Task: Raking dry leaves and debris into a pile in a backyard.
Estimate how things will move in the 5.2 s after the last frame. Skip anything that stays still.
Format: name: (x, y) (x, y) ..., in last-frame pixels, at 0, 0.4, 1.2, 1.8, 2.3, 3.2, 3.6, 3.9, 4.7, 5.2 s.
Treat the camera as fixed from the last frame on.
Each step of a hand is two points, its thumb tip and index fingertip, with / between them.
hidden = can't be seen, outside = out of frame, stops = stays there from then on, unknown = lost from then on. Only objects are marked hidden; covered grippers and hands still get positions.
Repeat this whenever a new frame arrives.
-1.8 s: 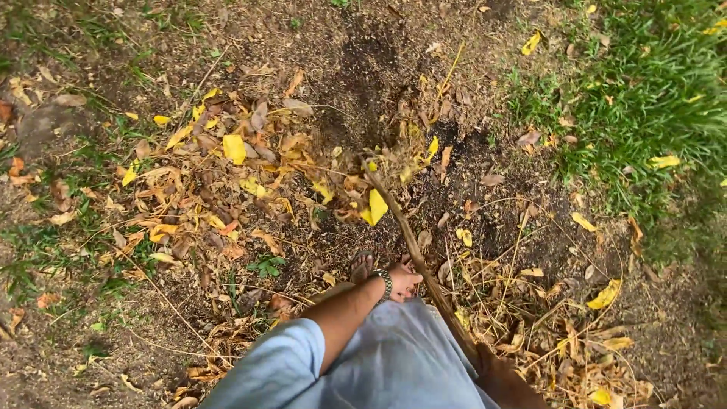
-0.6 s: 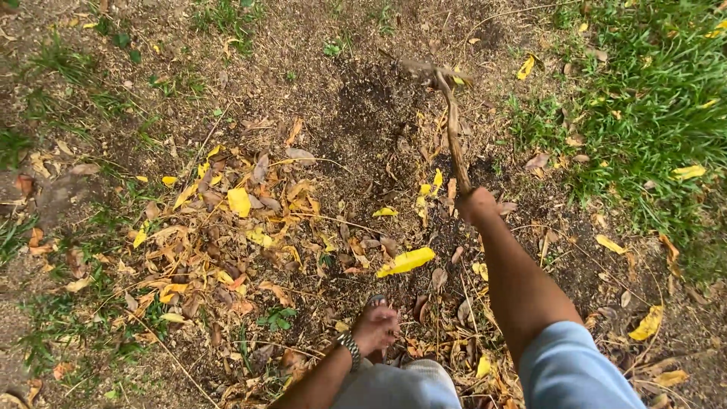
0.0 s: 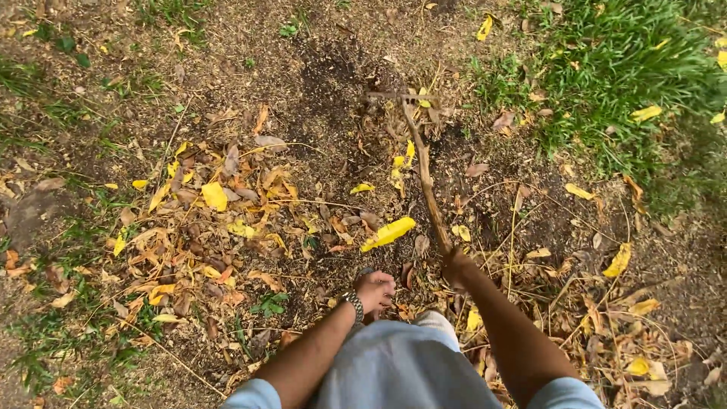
rake with wooden handle: (426, 176) (442, 236) (472, 316) (428, 209) (385, 179) (385, 287) (376, 342) (381, 336) (271, 215) (284, 237)
left hand: (392, 286)/(393, 282) (416, 310)/(413, 307) (497, 380)/(494, 381) (448, 297)/(445, 290) (378, 323)/(378, 319) (413, 346)/(411, 343) (432, 381)/(430, 381) (431, 386)/(430, 384) (314, 263)/(315, 251) (320, 266)/(321, 268)
right hand: (449, 270)/(448, 245) (465, 347)/(469, 330) outside (455, 312)/(463, 307) (411, 253)/(413, 241) (448, 399)/(453, 391) outside outside (296, 285)/(307, 288) (333, 326)/(310, 312)

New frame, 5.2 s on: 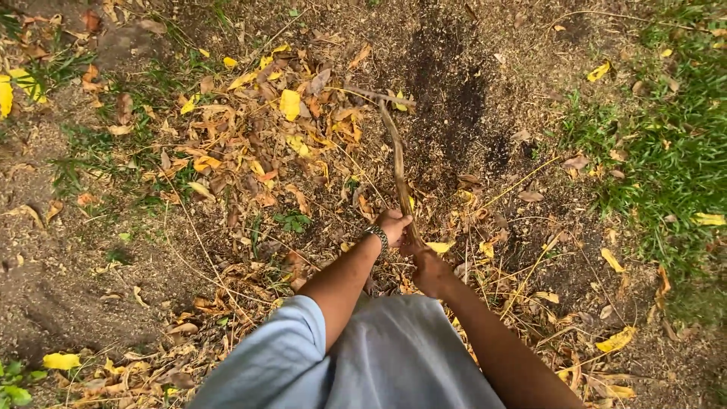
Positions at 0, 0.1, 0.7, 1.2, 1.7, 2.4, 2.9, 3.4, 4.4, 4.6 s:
rake with wooden handle: (400, 176) (402, 188) (422, 243) (423, 215) (393, 128) (390, 221) (431, 272) (442, 263) (459, 200) (471, 232)
left hand: (411, 218)/(408, 221) (417, 228)/(410, 225) (458, 306)/(456, 308) (450, 273)/(446, 270) (400, 185)/(401, 188) (419, 274)/(416, 263) (469, 333)/(474, 326) (469, 306)/(468, 298) (408, 272)/(408, 267) (432, 274)/(430, 271)
right hand: (423, 271)/(405, 250) (435, 295)/(412, 275) outside/(453, 375) (475, 378)/(440, 358) (401, 201)/(400, 199) (436, 345)/(430, 347) outside outside (472, 290)/(461, 288) (493, 337)/(479, 332)

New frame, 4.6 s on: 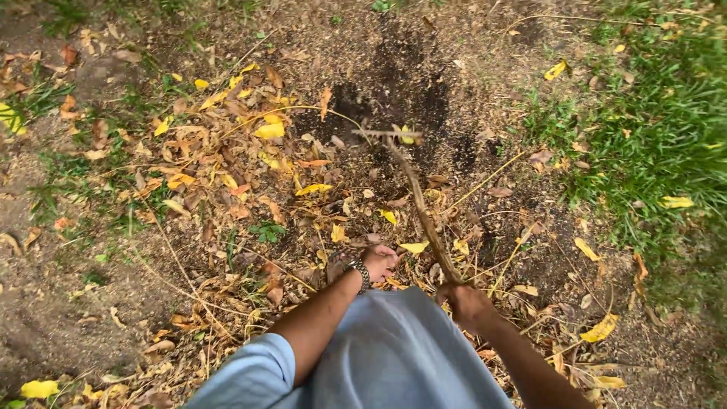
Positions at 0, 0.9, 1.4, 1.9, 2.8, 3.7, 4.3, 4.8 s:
rake with wooden handle: (420, 207) (445, 240) (464, 231) (498, 220) (549, 113) (524, 89) (498, 163) (496, 201)
left hand: (396, 258)/(395, 256) (465, 286)/(460, 283) (473, 279)/(468, 273) (502, 261)/(495, 260) (540, 163)/(532, 162) (518, 145)/(507, 150) (496, 242)/(485, 238) (489, 270)/(480, 271)
right hand: (452, 302)/(440, 300) (484, 368)/(465, 355) (466, 359)/(452, 340) (505, 335)/(488, 315) (544, 215)/(533, 204) (510, 165)/(518, 171) (500, 277)/(510, 276) (501, 344)/(507, 326)

